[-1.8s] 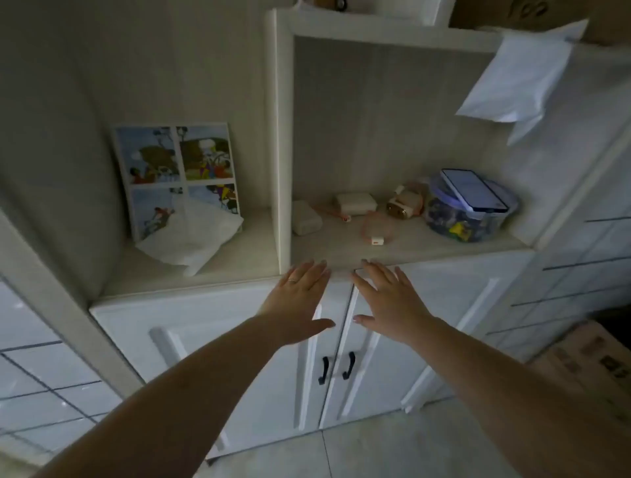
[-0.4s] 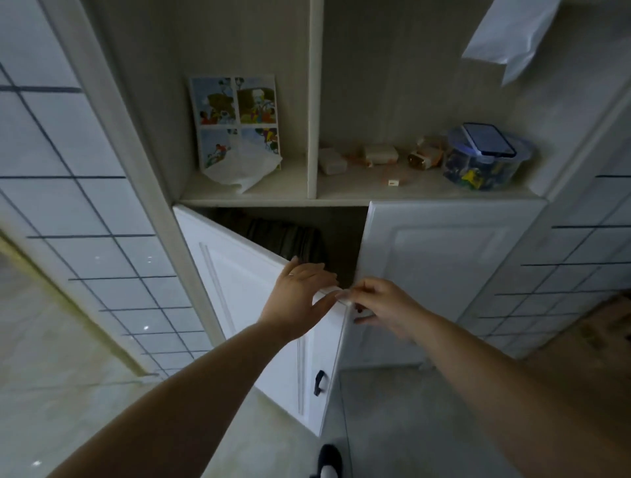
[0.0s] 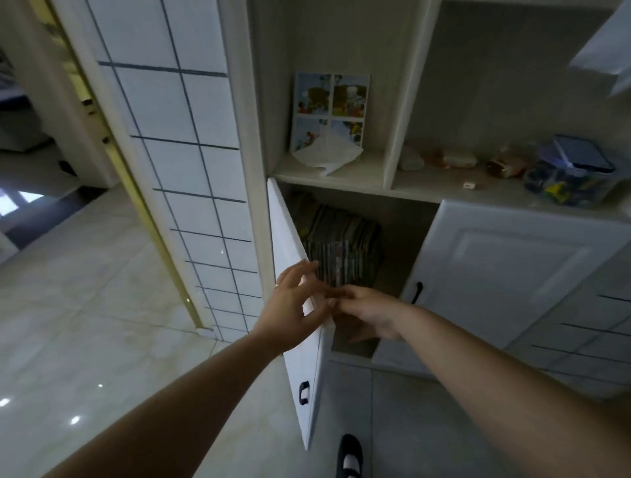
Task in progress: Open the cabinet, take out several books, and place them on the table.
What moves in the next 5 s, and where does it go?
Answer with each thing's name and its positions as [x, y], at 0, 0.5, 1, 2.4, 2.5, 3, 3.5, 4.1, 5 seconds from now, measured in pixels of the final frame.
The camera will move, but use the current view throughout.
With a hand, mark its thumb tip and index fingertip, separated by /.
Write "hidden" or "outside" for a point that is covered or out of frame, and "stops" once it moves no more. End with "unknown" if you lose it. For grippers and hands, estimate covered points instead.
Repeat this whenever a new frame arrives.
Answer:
white cabinet door with black handle: [301, 330] [252, 320] [236, 310] [199, 311] stops
left hand: [333, 300]/[333, 284] [210, 288]/[211, 286] [152, 282]/[155, 282] [361, 253]/[354, 244] [365, 258]/[355, 247] [369, 260]/[351, 244] [370, 261]/[353, 246] [379, 266]/[362, 252] [375, 256]/[360, 255]
right hand: [325, 300]/[322, 296] [206, 285]/[212, 290] [156, 272]/[181, 280] [375, 246]/[381, 248] [373, 249]/[378, 248] [367, 256]/[373, 249] [364, 257]/[368, 253] [374, 261]/[373, 253] [378, 259]/[373, 253]

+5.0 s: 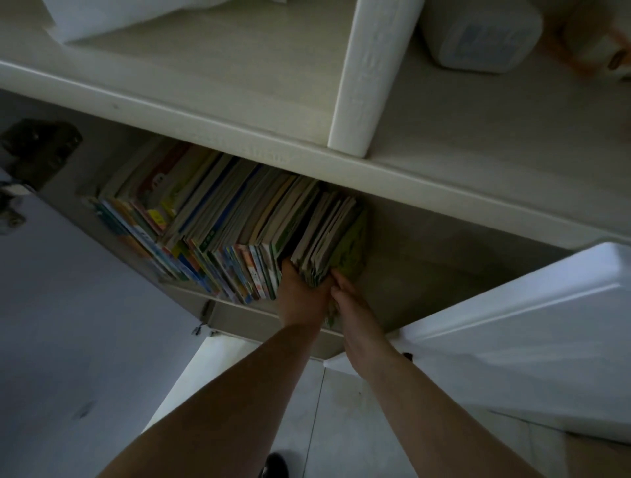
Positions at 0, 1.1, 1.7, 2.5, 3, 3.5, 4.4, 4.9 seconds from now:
book stack with green bear cover: [330, 241] outside outside hidden hidden hidden hidden hidden
left hand: [331, 271]/[303, 261] outside/[201, 427] outside unknown
right hand: [332, 286]/[328, 264] outside unknown

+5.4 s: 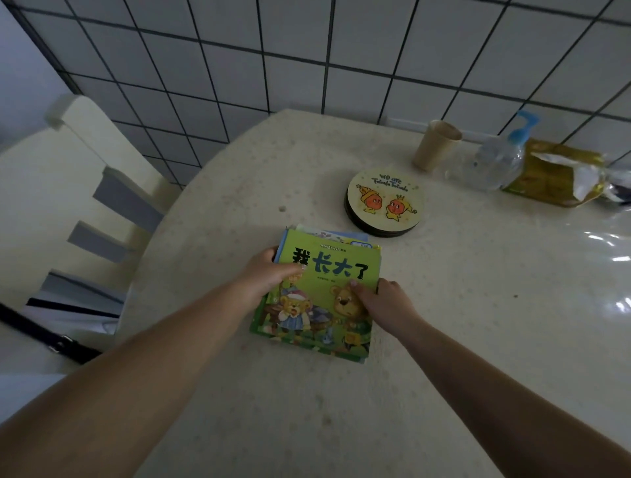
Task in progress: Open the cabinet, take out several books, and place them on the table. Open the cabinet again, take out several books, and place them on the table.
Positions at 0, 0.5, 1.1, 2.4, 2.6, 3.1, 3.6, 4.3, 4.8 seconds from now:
left hand: [306, 268]/[301, 258] [291, 283]/[264, 251] [253, 398]/[247, 363] outside unknown
right hand: [350, 278]/[364, 290] [361, 290]/[391, 271] [312, 413]/[329, 373] outside unknown

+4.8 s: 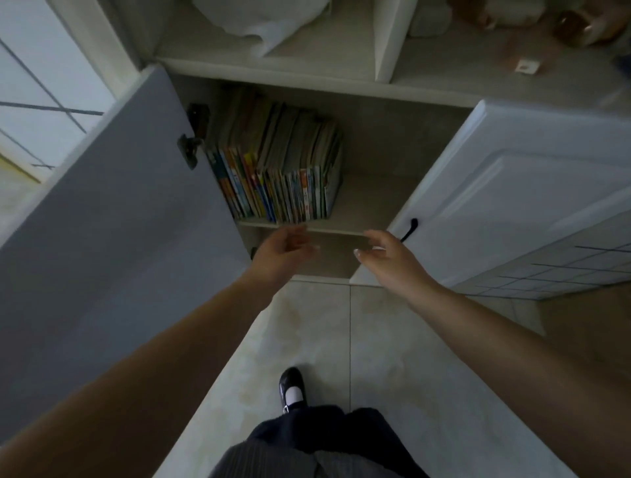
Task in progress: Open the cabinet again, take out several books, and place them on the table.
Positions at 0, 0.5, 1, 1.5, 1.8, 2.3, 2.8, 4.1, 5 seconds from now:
book stack with blue and white barcode cover: [322, 172] [322, 172] [319, 175] [330, 174] [324, 177] [323, 174] [336, 206] [390, 380] outside
left hand: [318, 244]/[308, 225] [314, 199]/[304, 175] [304, 207]/[303, 172] [337, 191]/[320, 157] [339, 190]/[310, 164] [336, 179]/[306, 170] [339, 190]/[324, 189] [398, 315]/[399, 329] outside
right hand: [354, 246]/[362, 227] [329, 186]/[337, 174] [318, 174]/[326, 161] [337, 186]/[333, 171] [335, 196]/[328, 181] [341, 193]/[331, 170] [348, 206]/[336, 195] [433, 399]/[437, 380] outside

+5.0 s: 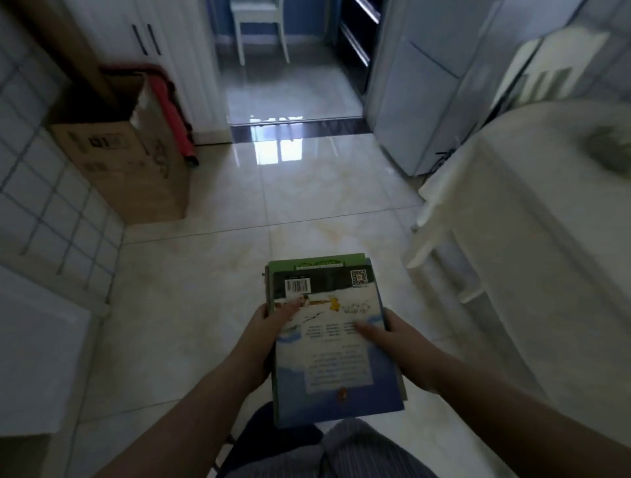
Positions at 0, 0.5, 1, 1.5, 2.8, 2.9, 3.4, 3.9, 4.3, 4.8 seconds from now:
book stack with blue and white barcode cover: [333, 340] [448, 309] [537, 243] [615, 232] outside outside outside outside stops
left hand: [304, 302]/[311, 307] [452, 260]/[448, 268] [559, 187]/[551, 190] outside outside outside outside outside [628, 177]/[620, 174] [469, 161]/[460, 156]
right hand: [355, 328]/[355, 317] [506, 296]/[490, 294] [583, 222]/[580, 229] outside outside outside outside outside outside [499, 168]/[499, 163]

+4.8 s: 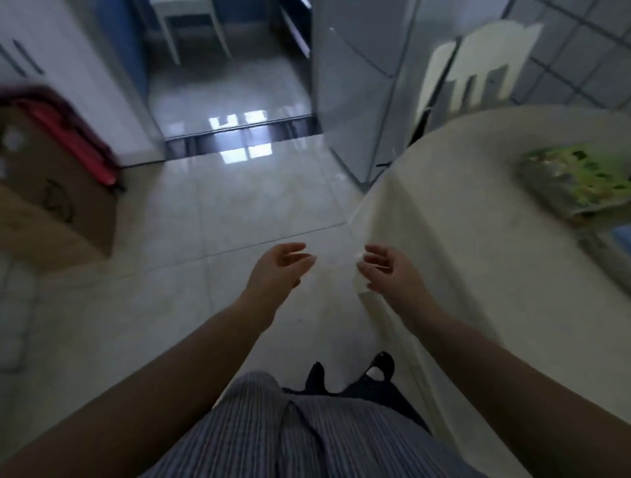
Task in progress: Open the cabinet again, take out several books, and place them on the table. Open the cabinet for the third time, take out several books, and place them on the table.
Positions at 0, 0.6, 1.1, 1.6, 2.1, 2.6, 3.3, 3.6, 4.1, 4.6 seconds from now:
left hand: [314, 257]/[309, 245] outside outside outside unknown
right hand: [357, 261]/[363, 246] [4, 395]/[8, 369] outside outside outside unknown

